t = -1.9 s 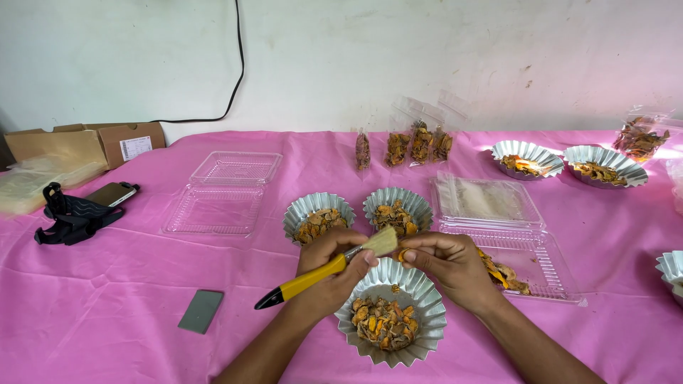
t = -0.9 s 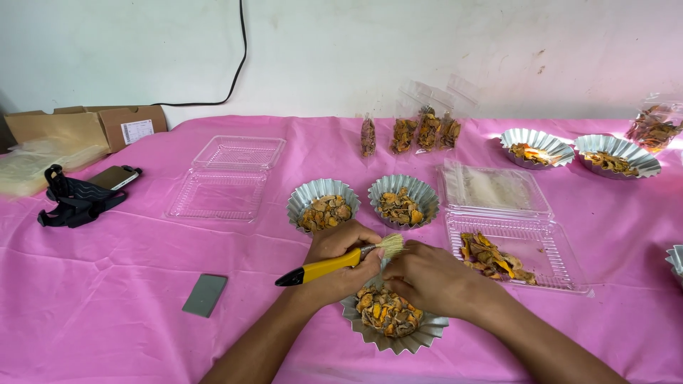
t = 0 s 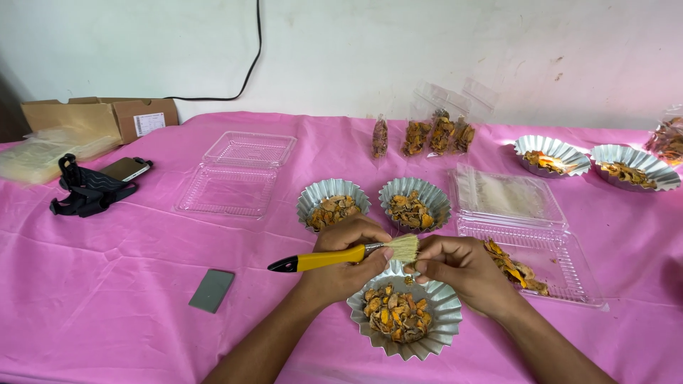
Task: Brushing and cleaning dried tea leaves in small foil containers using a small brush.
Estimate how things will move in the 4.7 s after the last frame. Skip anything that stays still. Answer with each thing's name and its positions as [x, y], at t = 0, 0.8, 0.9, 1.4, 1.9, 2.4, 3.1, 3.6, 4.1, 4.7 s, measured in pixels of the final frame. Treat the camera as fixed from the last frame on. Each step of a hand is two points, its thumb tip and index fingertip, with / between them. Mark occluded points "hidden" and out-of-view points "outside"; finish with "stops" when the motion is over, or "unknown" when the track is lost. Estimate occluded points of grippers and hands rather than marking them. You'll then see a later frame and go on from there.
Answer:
yellow-handled brush: [345, 256] [360, 256] [352, 252] [361, 261] [367, 259] [363, 259] [365, 260] [360, 258] [360, 259] [352, 258]
dried orange-brown slice: [411, 268] [438, 230] [433, 233] [430, 242] [436, 243] [433, 241] hidden hidden hidden hidden
right hand: [416, 268]/[414, 269] [440, 241]/[445, 234] [439, 243]/[444, 234] [431, 251]/[435, 232] [425, 255]/[432, 234] [426, 254]/[427, 226] [473, 251]/[467, 223] [415, 302]/[411, 301] [397, 301]/[404, 304] [416, 263]/[408, 246]

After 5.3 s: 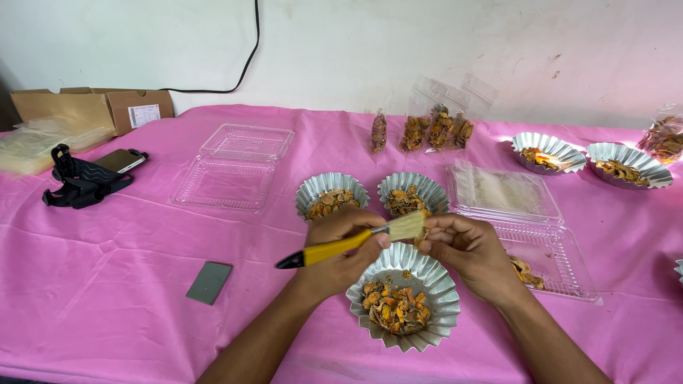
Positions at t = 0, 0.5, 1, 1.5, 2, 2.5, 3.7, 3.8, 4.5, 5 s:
yellow-handled brush: [352, 242] [353, 249] [360, 253] [357, 244] [351, 251] [363, 251] [355, 247] [355, 247] [349, 253] [359, 256]
left hand: [383, 236]/[394, 226] [384, 241]/[393, 234] [390, 248]/[396, 242] [388, 235]/[393, 226] [385, 246]/[389, 242] [389, 243]/[398, 238] [384, 237]/[381, 236] [383, 237]/[381, 235] [383, 248]/[385, 252] [382, 250]/[383, 253]
right hand: [423, 246]/[419, 225] [425, 242]/[425, 219] [430, 238]/[428, 214] [431, 242]/[426, 215] [428, 242]/[425, 212] [444, 236]/[436, 214] [411, 304]/[393, 300] [408, 303]/[395, 301] [416, 269]/[403, 268] [420, 263]/[407, 261]

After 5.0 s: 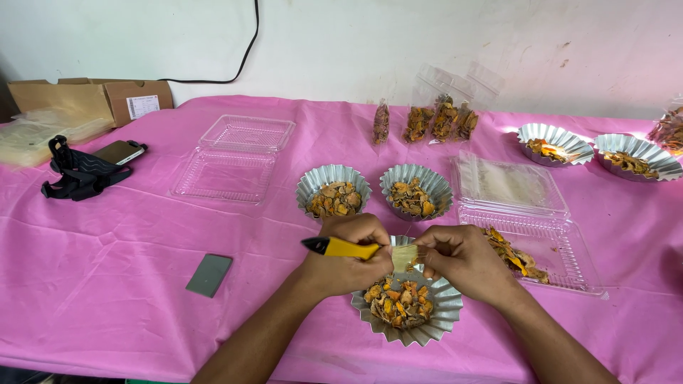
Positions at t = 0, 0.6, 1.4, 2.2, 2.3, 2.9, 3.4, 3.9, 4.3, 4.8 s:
yellow-handled brush: [360, 251] [370, 261] [362, 249] [347, 238] [348, 240] [351, 240] [352, 250] [357, 248] [360, 247] [354, 250]
dried orange-brown slice: [417, 257] [411, 239] [421, 225] hidden hidden hidden hidden hidden hidden hidden
dried orange-brown slice: hidden hidden hidden hidden hidden hidden [418, 258] [425, 241] [424, 237] [417, 233]
left hand: [384, 244]/[385, 248] [388, 246]/[390, 252] [391, 237]/[390, 241] [376, 227]/[372, 237] [376, 229]/[370, 238] [378, 230]/[360, 244] [388, 240]/[389, 246] [391, 238]/[396, 237] [392, 239]/[393, 241] [391, 243]/[392, 247]
right hand: [422, 257]/[409, 255] [420, 247]/[414, 254] [420, 236]/[411, 236] [522, 229]/[519, 222] [520, 232]/[515, 212] [412, 297]/[411, 300] [416, 266]/[412, 257] [421, 254]/[420, 236] [423, 248]/[423, 226] [421, 246]/[421, 224]

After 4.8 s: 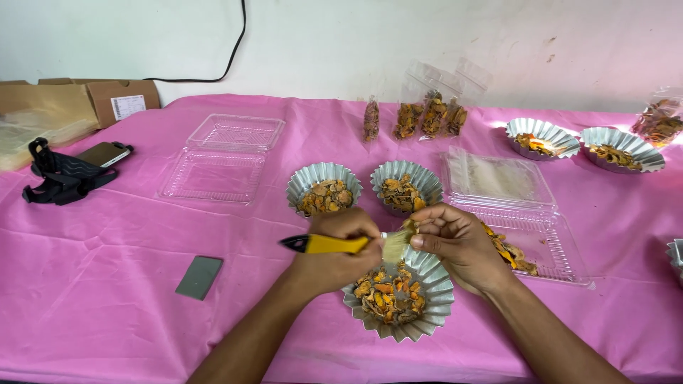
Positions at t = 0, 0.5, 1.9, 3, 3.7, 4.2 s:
yellow-handled brush: [347, 245] [352, 236] [367, 236] [356, 228] [366, 234] [354, 235]
dried orange-brown slice: [410, 227] [422, 228] [423, 221] [418, 227] [426, 222] [427, 220]
left hand: [383, 238]/[384, 242] [387, 229]/[392, 218] [382, 235]/[399, 216] [378, 230]/[397, 209] [385, 235]/[395, 218] [380, 233]/[392, 216]
right hand: [414, 241]/[414, 218] [424, 226]/[419, 211] [431, 222]/[423, 203] stops

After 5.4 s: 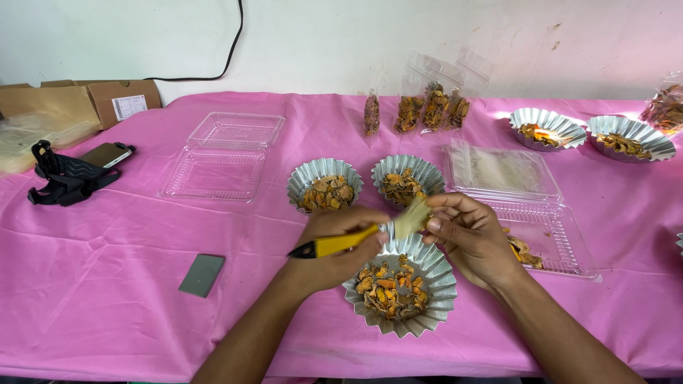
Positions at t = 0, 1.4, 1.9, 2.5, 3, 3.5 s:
yellow-handled brush: [361, 236] [348, 230] [342, 227] [337, 235] [345, 247] [365, 240]
dried orange-brown slice: hidden hidden hidden [393, 240] [415, 218] [419, 203]
left hand: [379, 236]/[391, 224] [374, 222]/[378, 211] [366, 216]/[366, 203] [363, 225]/[370, 214] [374, 235]/[383, 226] [381, 238]/[384, 231]
right hand: [431, 224]/[427, 204] [477, 188]/[478, 220] [377, 289]/[364, 279] [399, 250]/[387, 243] [418, 222]/[413, 219] [419, 221]/[413, 219]

